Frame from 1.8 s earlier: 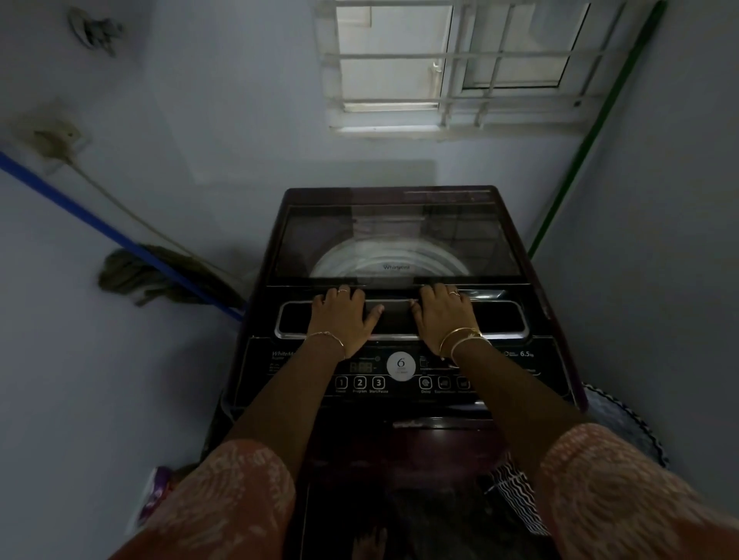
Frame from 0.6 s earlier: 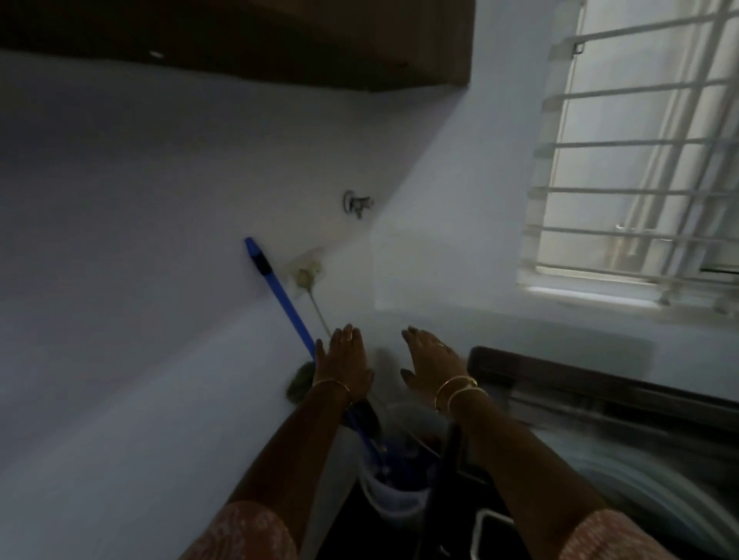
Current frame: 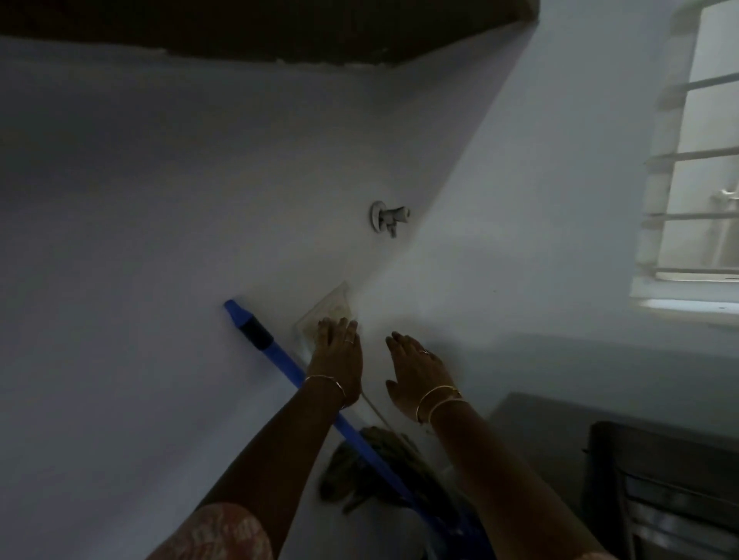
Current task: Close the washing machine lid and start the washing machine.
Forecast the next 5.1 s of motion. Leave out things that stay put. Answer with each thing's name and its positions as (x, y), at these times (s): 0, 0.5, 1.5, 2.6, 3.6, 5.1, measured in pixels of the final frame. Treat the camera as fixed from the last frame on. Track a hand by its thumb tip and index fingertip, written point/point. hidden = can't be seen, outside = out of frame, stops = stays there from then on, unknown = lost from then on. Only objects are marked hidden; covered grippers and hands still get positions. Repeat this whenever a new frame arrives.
left hand: (357, 372)/(353, 325) (357, 359)/(353, 322) (526, 445)/(483, 370) unknown
right hand: (387, 374)/(389, 328) (380, 372)/(384, 329) (555, 477)/(549, 387) unknown

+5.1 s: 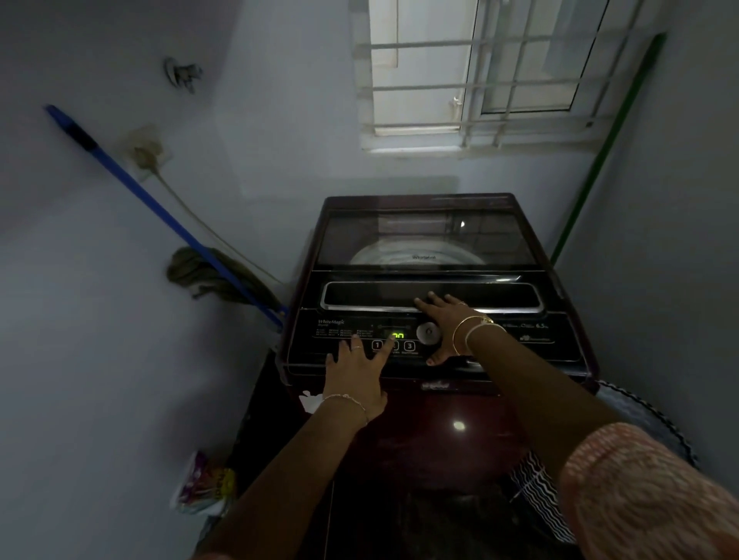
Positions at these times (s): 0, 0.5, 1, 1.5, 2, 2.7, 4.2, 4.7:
left hand: (387, 389)/(392, 330) (395, 392)/(395, 334) (401, 392)/(397, 335) (401, 385)/(396, 335) (401, 396)/(399, 338) (406, 390)/(398, 337) (414, 416)/(411, 340) (413, 413)/(411, 340)

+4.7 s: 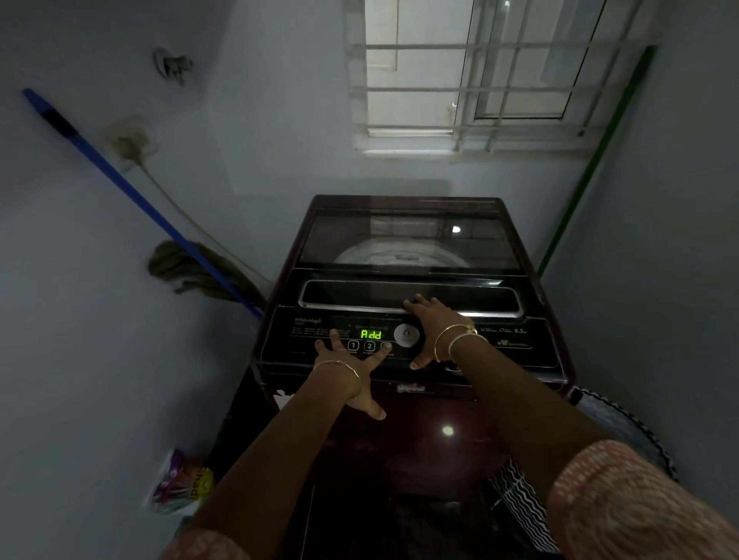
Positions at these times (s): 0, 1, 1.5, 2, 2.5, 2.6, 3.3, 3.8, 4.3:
right hand: (415, 369)/(406, 299) (415, 370)/(406, 299) (414, 369)/(406, 299) (414, 370)/(406, 298) (414, 369)/(406, 299) (415, 370)/(406, 299) (428, 369)/(448, 319) (449, 399)/(437, 346) (456, 397)/(431, 343)

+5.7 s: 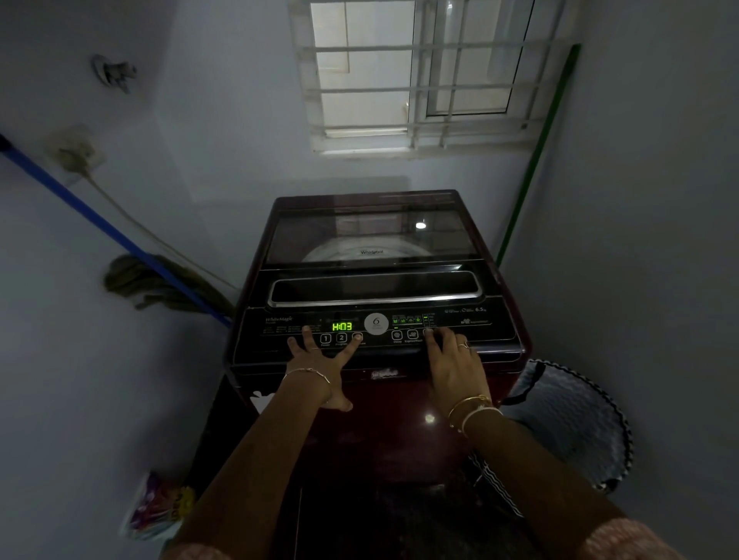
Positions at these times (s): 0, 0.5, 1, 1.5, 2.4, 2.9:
right hand: (440, 389)/(433, 338) (437, 375)/(429, 326) (434, 383)/(429, 328) (443, 375)/(432, 323) (437, 380)/(429, 326) (433, 385)/(429, 330)

